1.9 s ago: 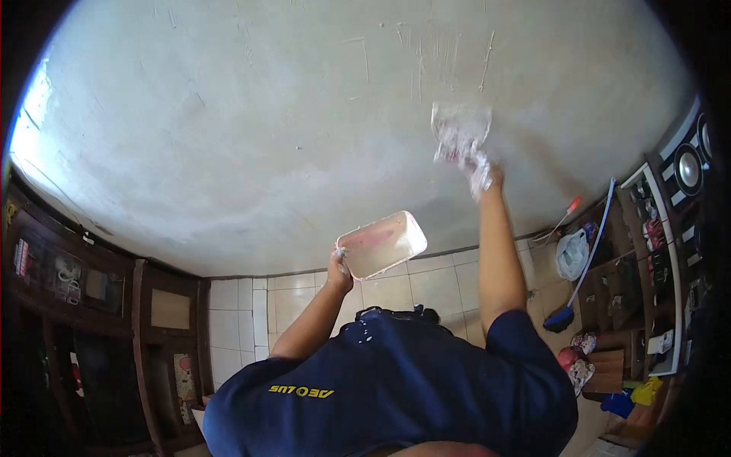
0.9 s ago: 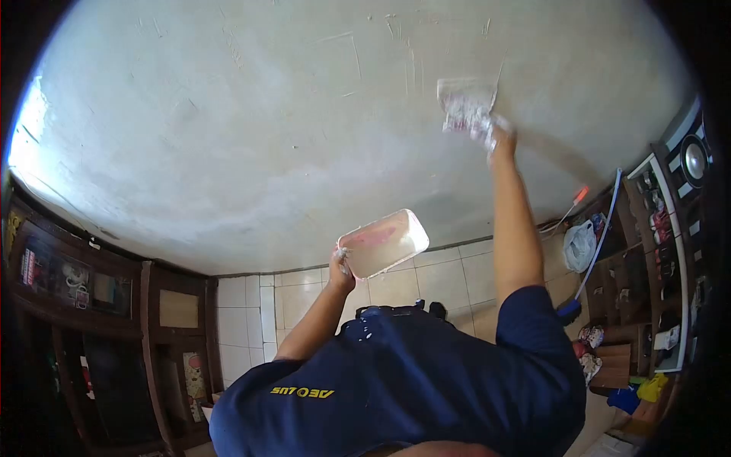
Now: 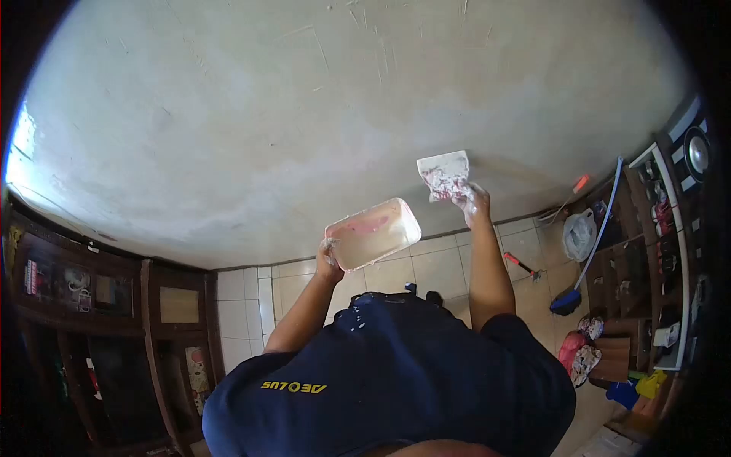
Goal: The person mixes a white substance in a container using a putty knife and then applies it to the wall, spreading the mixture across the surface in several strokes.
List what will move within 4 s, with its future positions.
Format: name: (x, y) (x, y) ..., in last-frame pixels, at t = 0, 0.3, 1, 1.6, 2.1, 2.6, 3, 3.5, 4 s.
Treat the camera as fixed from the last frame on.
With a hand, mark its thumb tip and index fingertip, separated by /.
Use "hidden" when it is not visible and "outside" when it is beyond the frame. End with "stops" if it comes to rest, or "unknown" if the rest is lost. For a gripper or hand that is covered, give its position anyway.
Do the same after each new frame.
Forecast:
wide red putty-covered knife: (445, 176) (459, 73) (447, 109) (450, 102) (465, 134) (442, 183) (424, 127) (445, 90) (473, 129)
right hand: (464, 181)/(462, 180) (486, 93)/(477, 93) (465, 120)/(461, 120) (468, 113)/(464, 114) (484, 146)/(477, 145) (458, 186)/(455, 188) (440, 132)/(442, 139) (465, 104)/(461, 107) (492, 142)/(488, 140)

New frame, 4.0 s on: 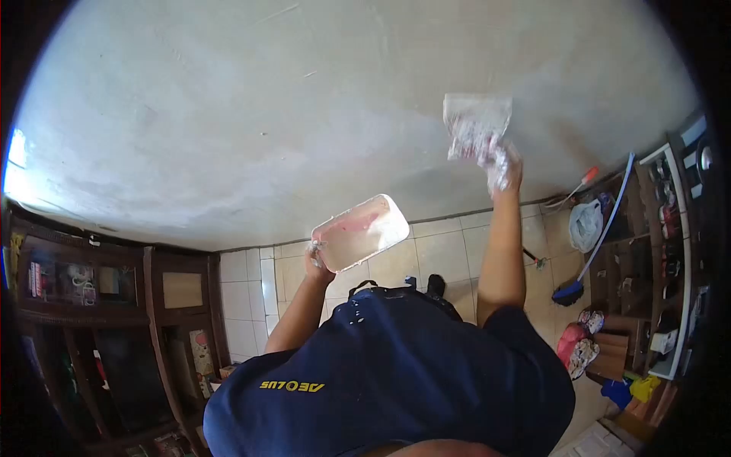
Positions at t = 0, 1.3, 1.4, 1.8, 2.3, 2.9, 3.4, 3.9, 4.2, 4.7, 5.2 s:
wide red putty-covered knife: (476, 125) (454, 147) (443, 106) outside (442, 77) (445, 156) (448, 106) outside (442, 131) outside (484, 98)
left hand: (316, 239)/(335, 228) (320, 238)/(335, 222) (318, 238)/(333, 223) (317, 240)/(332, 224) (321, 236)/(335, 224) (332, 233)/(346, 226) (328, 240)/(346, 225) (320, 235)/(344, 224) stops
right hand: (497, 140)/(492, 137) (480, 153)/(474, 159) (479, 113)/(471, 115) outside (474, 86)/(467, 84) (465, 160)/(463, 163) (471, 116)/(471, 120) outside (462, 131)/(465, 139) outside (509, 111)/(501, 105)

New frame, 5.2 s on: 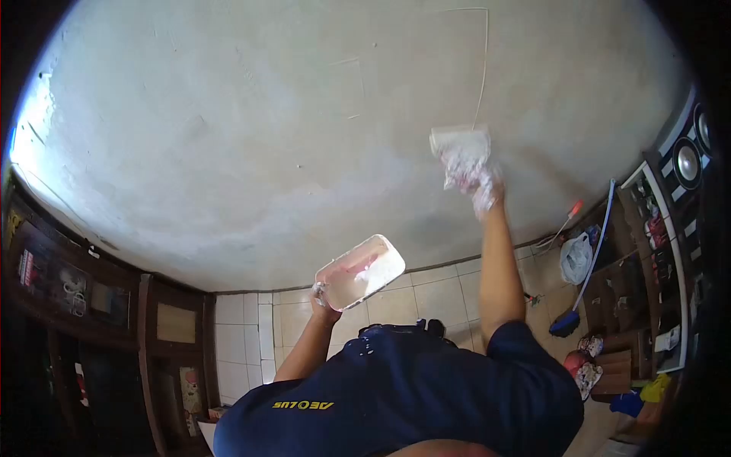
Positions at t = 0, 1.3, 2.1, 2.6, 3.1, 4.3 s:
wide red putty-covered knife: (463, 155) (437, 143) (458, 148) (503, 134) outside (470, 192)
right hand: (483, 164)/(477, 160) (450, 155)/(455, 157) (476, 160)/(477, 157) (518, 151)/(512, 141) outside (486, 203)/(479, 196)

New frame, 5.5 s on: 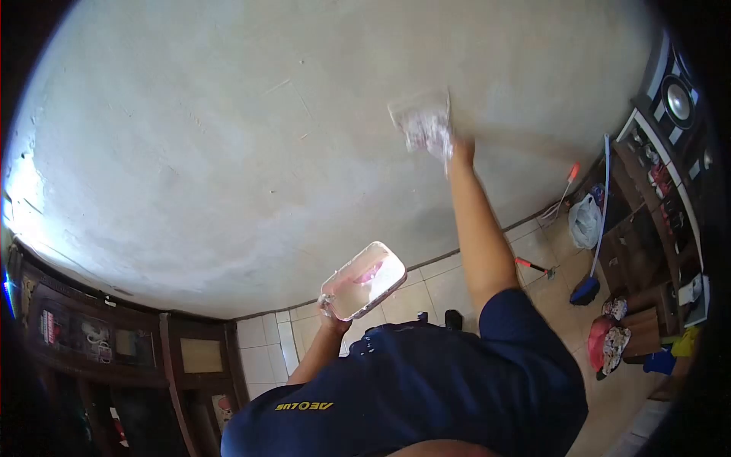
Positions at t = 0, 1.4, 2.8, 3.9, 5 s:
pink rectangular plastic container: (363, 281) (363, 282) (363, 281) (368, 283) (369, 300)
wide red putty-covered knife: (424, 120) outside (422, 91) (413, 239) (366, 301)
right hand: (444, 125)/(448, 121) (447, 13)/(440, 9) (450, 103)/(444, 101) (436, 235)/(438, 229) (374, 298)/(369, 295)

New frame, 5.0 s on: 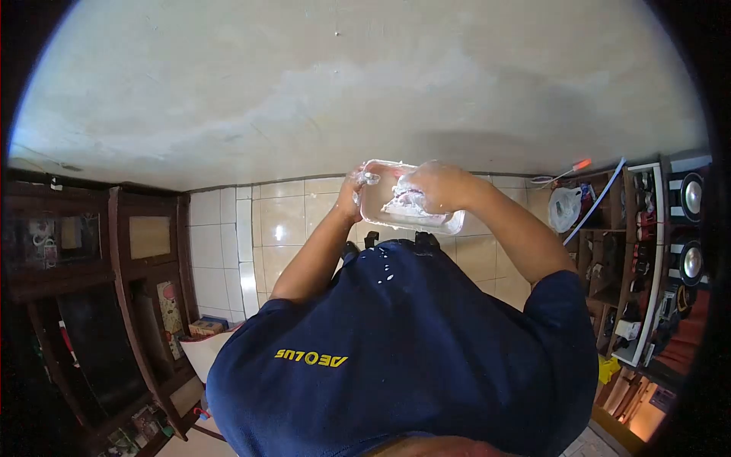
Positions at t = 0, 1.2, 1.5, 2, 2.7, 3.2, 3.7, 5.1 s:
pink rectangular plastic container: (408, 199) (413, 186) (409, 185) (425, 185) (424, 187) (408, 181) (408, 181) (407, 173)
wide red putty-covered knife: (411, 200) (476, 183) (497, 188) (498, 190) (450, 206) (456, 192) (488, 179) (526, 67)
right hand: (426, 200)/(416, 192) (507, 191)/(492, 177) (525, 204)/(490, 193) (529, 227)/(505, 199) (485, 217)/(495, 194) (481, 212)/(469, 206) (498, 197)/(492, 185) (544, 85)/(538, 78)

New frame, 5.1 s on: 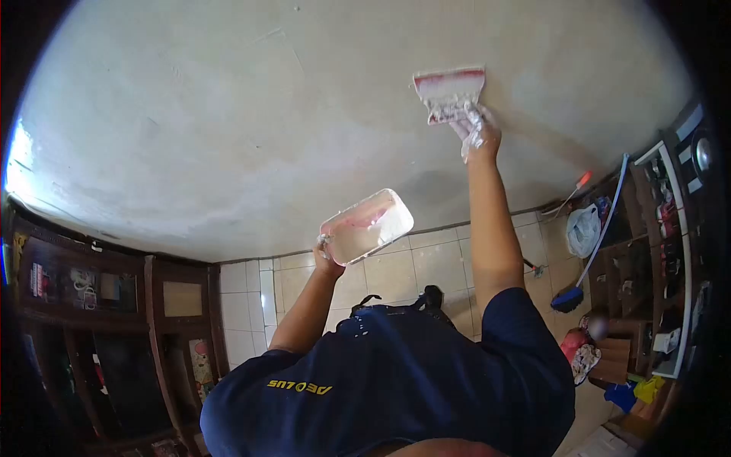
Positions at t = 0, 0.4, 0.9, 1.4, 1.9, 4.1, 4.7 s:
wide red putty-covered knife: (450, 94) (467, 150) (468, 157) (468, 104) (444, 185) (483, 138) (442, 112)
right hand: (471, 105)/(469, 101) (482, 161)/(477, 156) (486, 165)/(484, 162) (485, 114)/(484, 113) (469, 195)/(462, 192) (490, 143)/(491, 135) (452, 121)/(454, 120)

